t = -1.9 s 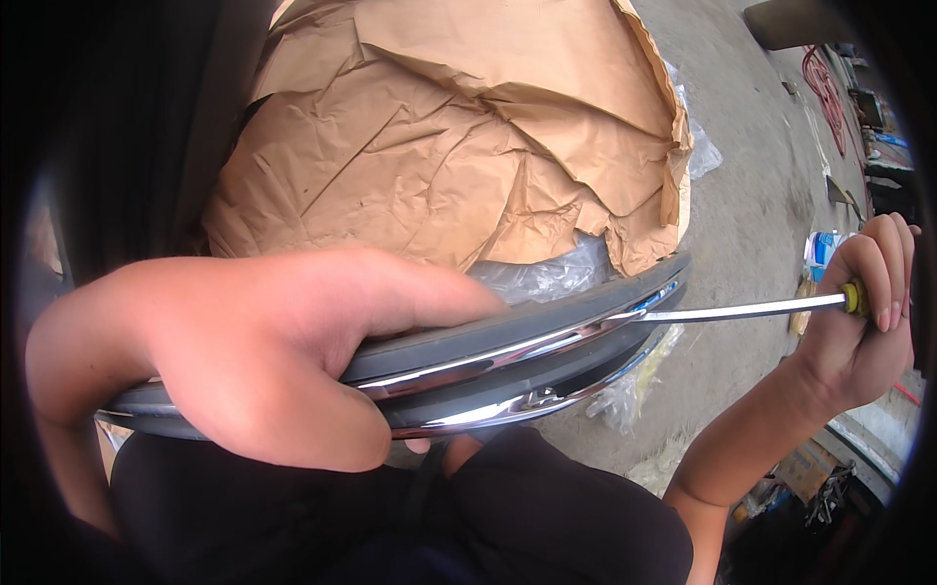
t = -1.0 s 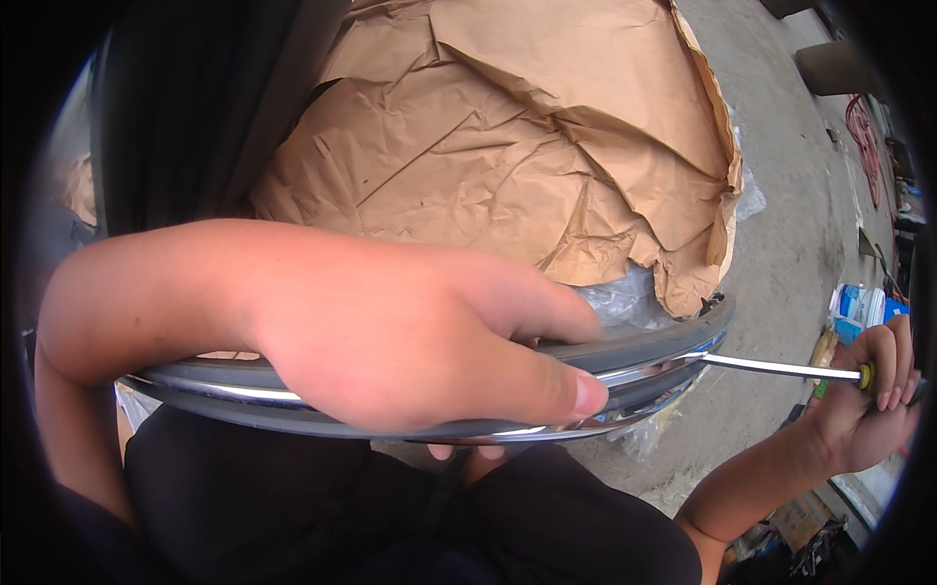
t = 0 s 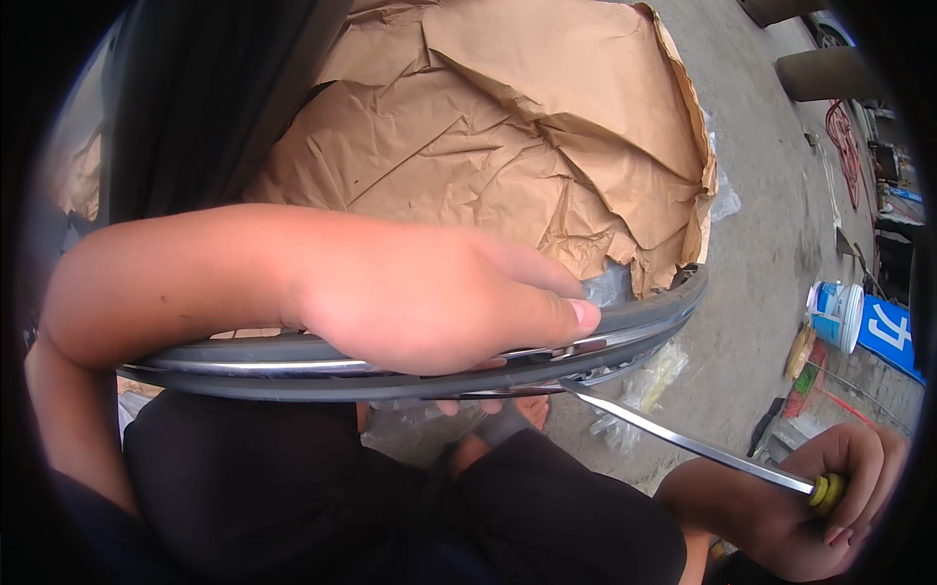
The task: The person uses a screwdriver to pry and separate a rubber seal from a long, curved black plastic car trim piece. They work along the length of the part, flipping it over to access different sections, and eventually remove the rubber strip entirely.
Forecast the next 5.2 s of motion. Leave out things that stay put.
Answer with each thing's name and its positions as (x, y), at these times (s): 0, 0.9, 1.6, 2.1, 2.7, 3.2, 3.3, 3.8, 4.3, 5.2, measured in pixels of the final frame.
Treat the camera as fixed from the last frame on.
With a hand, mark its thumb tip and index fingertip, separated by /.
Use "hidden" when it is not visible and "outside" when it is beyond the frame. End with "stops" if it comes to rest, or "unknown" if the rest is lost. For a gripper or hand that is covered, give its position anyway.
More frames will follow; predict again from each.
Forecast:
long curved black car trim piece with chrome strips: (381, 380) (361, 375) (371, 369) (370, 373) (357, 330) (355, 388) (350, 392) (490, 370) (474, 379) (469, 396)
screwdriver with green and yellow handle: hidden (663, 547) (776, 390) (750, 453) (637, 444) (602, 525) (604, 525) (608, 521) (619, 524) (606, 538)
left hand: (599, 316)/(547, 382) (596, 305)/(559, 352) (636, 273)/(583, 371) (550, 405)/(548, 357) (524, 360)/(544, 337) (521, 408)/(526, 370) (516, 398)/(498, 369) (484, 387)/(452, 389) (457, 403)/(441, 393) (449, 429)/(415, 410)

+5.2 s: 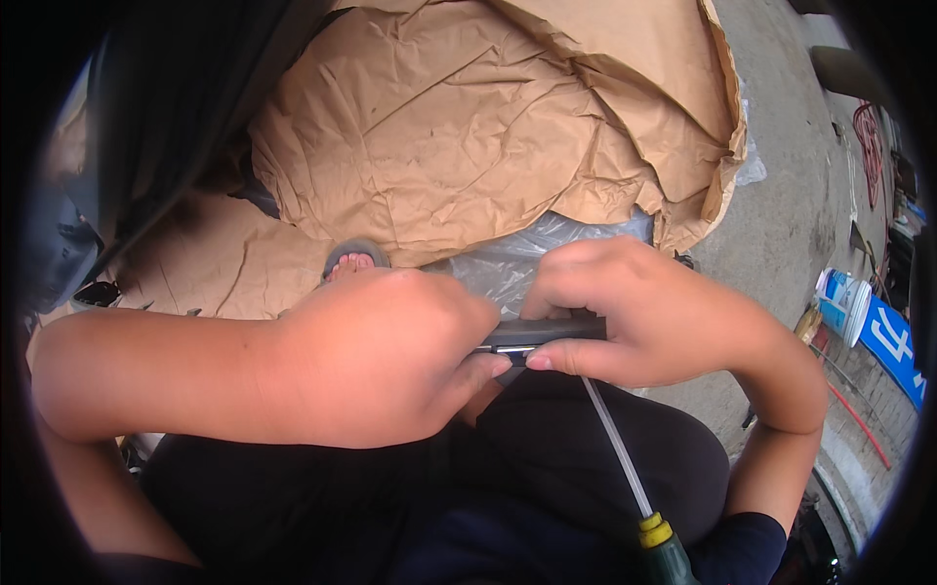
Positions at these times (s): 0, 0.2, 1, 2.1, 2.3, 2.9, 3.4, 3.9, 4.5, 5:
long curved black car trim piece with chrome strips: (505, 338) (513, 341) (511, 355) (506, 317) (509, 299) (464, 295) (460, 305) (472, 288) (499, 295) (504, 295)
screwdriver with green and yellow handle: (640, 497) (637, 497) (637, 505) (650, 471) (667, 456) (732, 351) (706, 410) (724, 440) (631, 453) (600, 455)
left hand: (482, 374)/(444, 352) (478, 379)/(449, 354) (475, 391)/(481, 375) (482, 350)/(489, 327) (491, 327)/(489, 313) (508, 271)/(483, 278) (517, 281)/(482, 282) (520, 250)/(464, 276) (511, 270)/(470, 284) (516, 261)/(467, 284)
right hand: (544, 369)/(551, 326) (535, 368)/(547, 328) (567, 382)/(567, 337) (596, 333)/(574, 286) (644, 417)/(613, 386) (804, 484)/(805, 455) outside/(762, 531) outside/(770, 566) outside/(662, 577) outside/(627, 582)

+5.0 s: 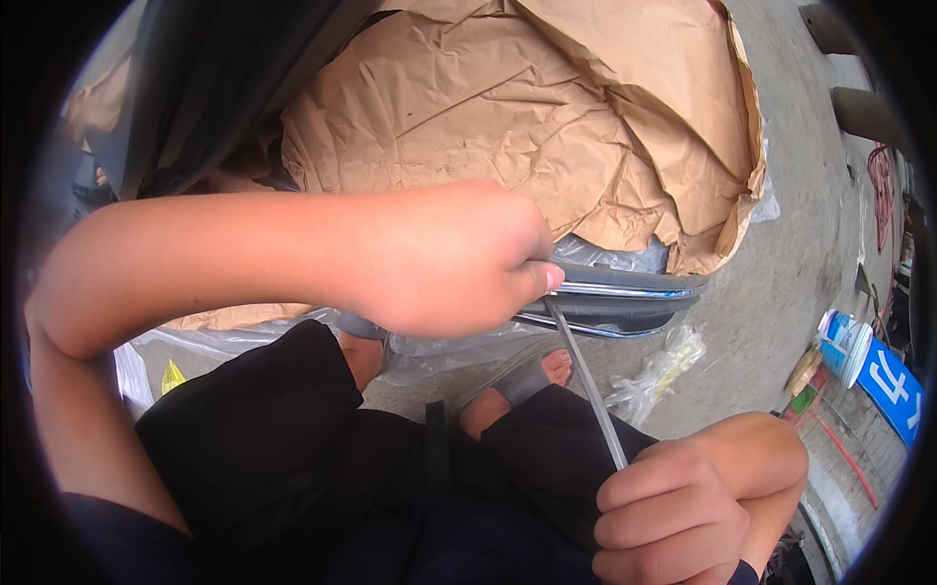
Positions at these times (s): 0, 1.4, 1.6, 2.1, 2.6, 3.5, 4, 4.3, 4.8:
long curved black car trim piece with chrome strips: (534, 309) (569, 299) (546, 293) (545, 293) (389, 271) (531, 348) (525, 359) (520, 363) (509, 372)
screwdriver with green and yellow handle: (622, 465) (665, 428) (615, 425) (675, 366) (709, 364) (616, 514) (593, 521) (587, 530) (576, 537)
left hand: (549, 277)/(498, 295) (550, 283)/(500, 285) (552, 264)/(500, 271) (554, 262)/(501, 276) (558, 251)/(504, 264) (503, 372)/(453, 367) (497, 386)/(459, 375) (508, 387)/(462, 377) (490, 395)/(480, 361)
right hand: outside outside/(698, 576) outside/(624, 561) (732, 562)/(765, 456) (710, 551)/(755, 364) (575, 380)/(562, 344) (556, 388)/(547, 348) (566, 395)/(562, 352) (566, 401)/(582, 366)

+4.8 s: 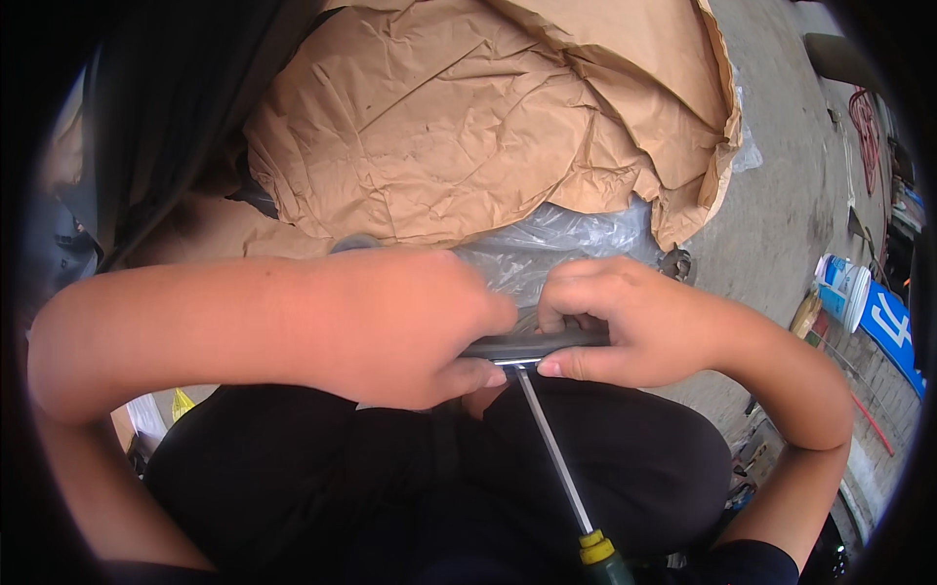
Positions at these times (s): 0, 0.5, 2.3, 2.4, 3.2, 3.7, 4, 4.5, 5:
long curved black car trim piece with chrome strips: (490, 351) (480, 355) (311, 267) (315, 267) (323, 249) (332, 257) (339, 260) (333, 253) (328, 259)
screwdriver with green and yellow handle: (578, 512) (582, 515) (808, 323) (804, 317) (676, 330) (835, 500) (760, 395) (792, 445) (670, 392)
left hand: (474, 376)/(461, 343) (485, 387)/(450, 361) (577, 265)/(540, 276) (576, 262)/(538, 272) (483, 269)/(482, 232) (490, 301)/(538, 254) (504, 296)/(556, 247) (502, 290)/(558, 244) (506, 296)/(572, 240)
right hand: (552, 374)/(566, 336) (543, 379)/(563, 340) (810, 326)/(757, 361) (809, 312)/(760, 352) (671, 334)/(668, 342) unknown

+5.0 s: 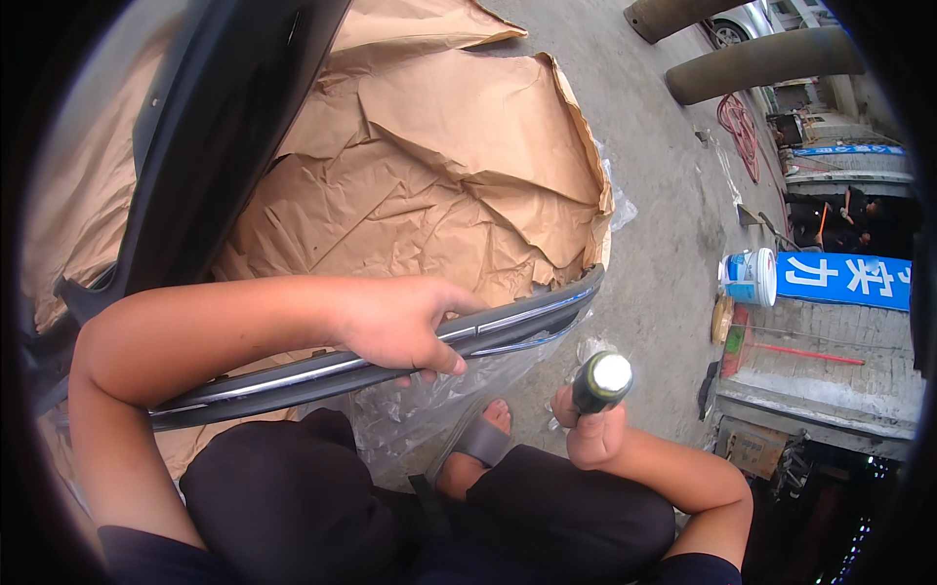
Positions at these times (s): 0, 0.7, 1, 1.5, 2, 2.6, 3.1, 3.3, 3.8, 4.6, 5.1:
long curved black car trim piece with chrome strips: (337, 373) (336, 390) (329, 404) (417, 347) (423, 343) (444, 320) (415, 321) (419, 317) (418, 294) (413, 294) (410, 293)
screwdriver with green and yellow handle: (589, 402) (607, 380) (616, 340) (582, 278) (613, 235) (550, 194) (548, 223) (546, 230) (572, 310) (532, 276) (531, 283)
left hand: (465, 373)/(495, 330) (461, 387)/(489, 337) (461, 386)/(491, 346) (483, 357)/(474, 349) (479, 368)/(487, 311) (419, 347)/(441, 264) (440, 297)/(447, 277) (456, 307)/(473, 305) (441, 292)/(452, 279) (447, 288)/(445, 273) (447, 285)/(448, 271)
right hand: (581, 411)/(555, 413) (597, 390)/(581, 398) (591, 345)/(600, 335) (580, 331)/(580, 271) (611, 286)/(642, 239) (572, 183)/(580, 188) (567, 194)/(573, 197) (560, 215)/(562, 194) (574, 296)/(561, 304) (566, 315)/(555, 292) (562, 329)/(551, 306)

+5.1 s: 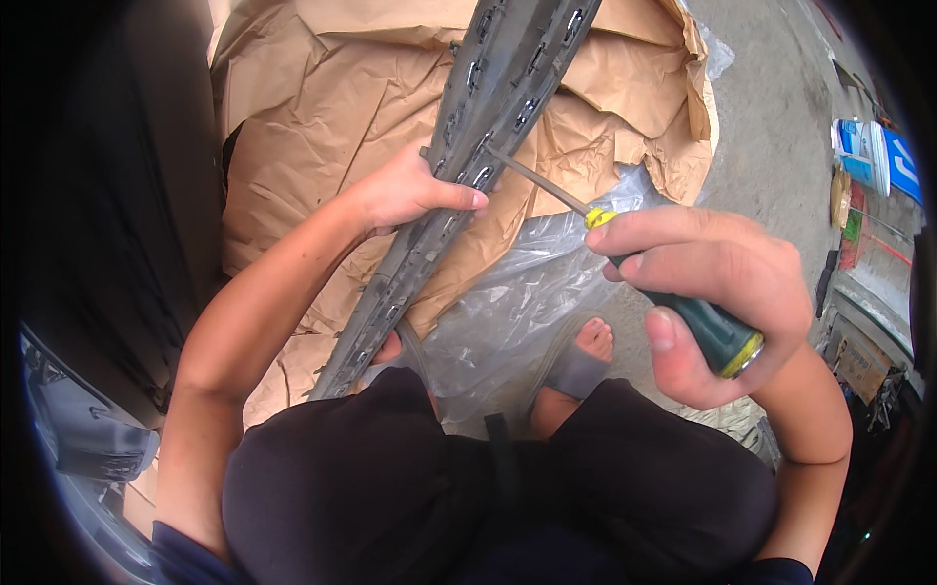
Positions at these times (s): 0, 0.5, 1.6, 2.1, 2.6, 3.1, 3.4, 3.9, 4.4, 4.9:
long curved black car trim piece with chrome strips: (436, 227) (434, 224) (415, 220) (416, 219) (415, 217) (409, 208) (416, 201) (404, 212) (427, 112) (427, 112)
screwdriver with green and yellow handle: (593, 216) (597, 225) (539, 229) (548, 219) (543, 224) (527, 224) (619, 229) (623, 188) (629, 177) hidden
left hand: (484, 202)/(486, 178) (482, 201)/(478, 172) (465, 190)/(455, 169) (457, 191)/(450, 170) (462, 192)/(453, 167) (449, 182)/(445, 158) (446, 178)/(448, 158) (395, 167)/(364, 125) (259, 96)/(402, 60) unknown
right hand: (661, 308)/(638, 267) (679, 300)/(650, 241) (571, 270)/(560, 227) (590, 268)/(575, 227) (583, 273)/(573, 227) (560, 286)/(550, 244) (668, 253)/(657, 217) (659, 190)/(658, 173) (661, 150)/(647, 118) unknown

